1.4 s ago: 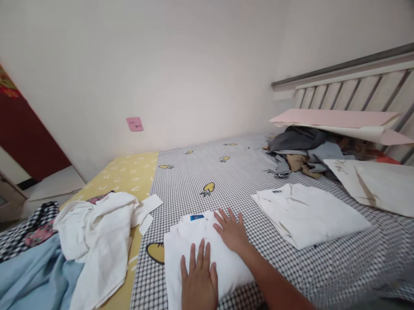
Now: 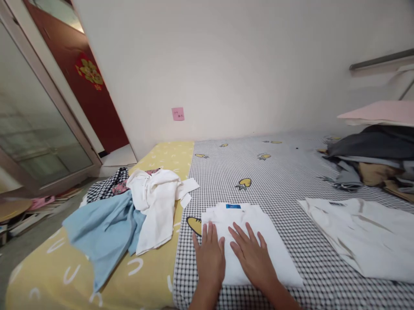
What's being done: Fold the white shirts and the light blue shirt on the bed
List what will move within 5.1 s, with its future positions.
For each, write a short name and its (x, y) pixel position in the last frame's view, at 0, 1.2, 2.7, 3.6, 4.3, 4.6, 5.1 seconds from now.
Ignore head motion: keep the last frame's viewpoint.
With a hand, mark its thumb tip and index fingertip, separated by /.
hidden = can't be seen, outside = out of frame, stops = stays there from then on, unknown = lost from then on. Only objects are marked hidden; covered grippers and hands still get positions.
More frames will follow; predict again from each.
folded white shirt with blue label: (245, 243) (245, 243) (250, 239) (253, 245) stops
left hand: (219, 238)/(216, 225) (209, 276)/(203, 253) (197, 300)/(204, 281) (200, 281)/(208, 261) (245, 244)/(250, 229) (246, 243)/(249, 227) (257, 246)/(249, 227)
right hand: (231, 244)/(227, 228) (255, 282)/(241, 251) (259, 243)/(254, 228) (291, 299)/(278, 294) (247, 218)/(244, 206) (249, 221)/(250, 209) (262, 250)/(257, 228)

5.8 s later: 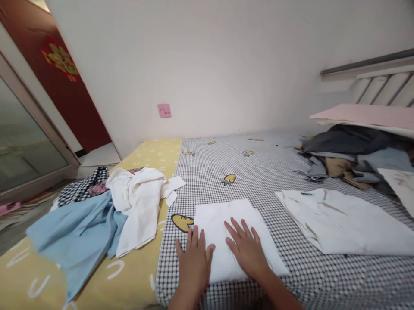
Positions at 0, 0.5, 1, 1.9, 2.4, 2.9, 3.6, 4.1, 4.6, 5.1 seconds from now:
folded white shirt with blue label: (234, 239) (234, 239) (234, 239) (234, 239) (234, 237) (227, 228) (241, 244) (244, 240) (246, 245) (246, 245)
left hand: (209, 244)/(203, 231) (225, 214)/(220, 203) (210, 242)/(206, 226) (197, 275)/(206, 254) (201, 261)/(210, 256) (181, 266)/(184, 258) (203, 256)/(212, 251) (222, 253)/(214, 241) (202, 242)/(193, 228) (243, 236)/(241, 222)
right hand: (227, 239)/(225, 223) (229, 239)/(224, 222) (228, 237)/(225, 221) (251, 286)/(226, 250) (244, 263)/(221, 239) (229, 220)/(224, 210) (254, 254)/(248, 240) (260, 247)/(253, 238) (270, 276)/(263, 270) (243, 223)/(241, 209)

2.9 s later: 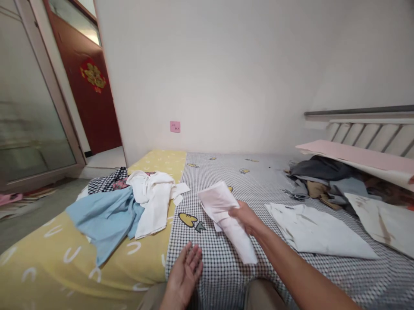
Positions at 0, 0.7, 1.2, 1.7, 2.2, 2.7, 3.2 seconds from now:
folded white shirt with blue label: (226, 220) (235, 237) (238, 235) stops
left hand: (188, 249)/(190, 244) (205, 242)/(212, 242) (220, 242)/(214, 235) (207, 228)/(200, 219) (237, 233)/(236, 224) (237, 234)/(237, 224) (238, 230)/(233, 220)
right hand: (228, 214)/(224, 207) (245, 244)/(241, 238) (250, 239)/(245, 236) (255, 255)/(251, 254) (238, 224)/(237, 214) (266, 254)/(265, 241) unknown

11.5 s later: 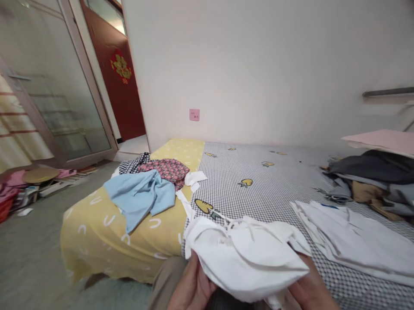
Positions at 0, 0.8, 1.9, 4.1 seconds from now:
white short-sleeved blouse: (246, 257) (259, 243) outside (249, 222)
left hand: (196, 245)/(207, 238) (202, 205)/(193, 198) (208, 156)/(196, 168) (205, 165)/(203, 155)
right hand: (278, 232)/(266, 229) (293, 233)/(300, 218) outside/(248, 254) (307, 169)/(305, 169)

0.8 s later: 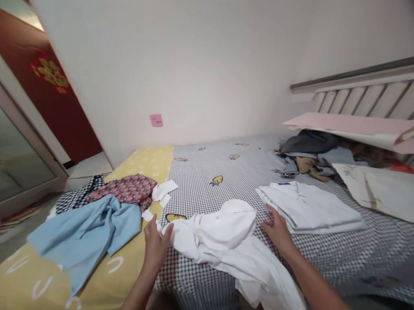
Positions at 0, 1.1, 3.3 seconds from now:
white short-sleeved blouse: (233, 245) hidden (217, 230)
left hand: (169, 225)/(160, 219) (65, 215)/(61, 232) (160, 181)/(158, 170)
right hand: (259, 223)/(263, 206) outside/(220, 266) (257, 162)/(257, 161)

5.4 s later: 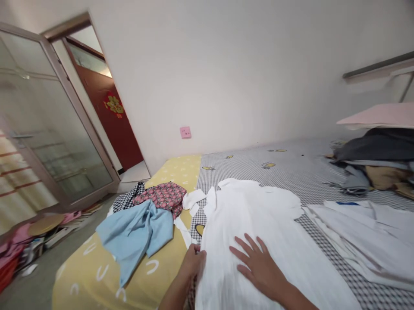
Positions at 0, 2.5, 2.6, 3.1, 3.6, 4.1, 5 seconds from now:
white short-sleeved blouse: (259, 245) (249, 234) stops
left hand: (205, 253)/(201, 250) (220, 207)/(218, 199) (219, 204)/(217, 196) (218, 201)/(217, 195) (219, 200)/(218, 193) (220, 212)/(222, 205) (212, 308)/(215, 275)

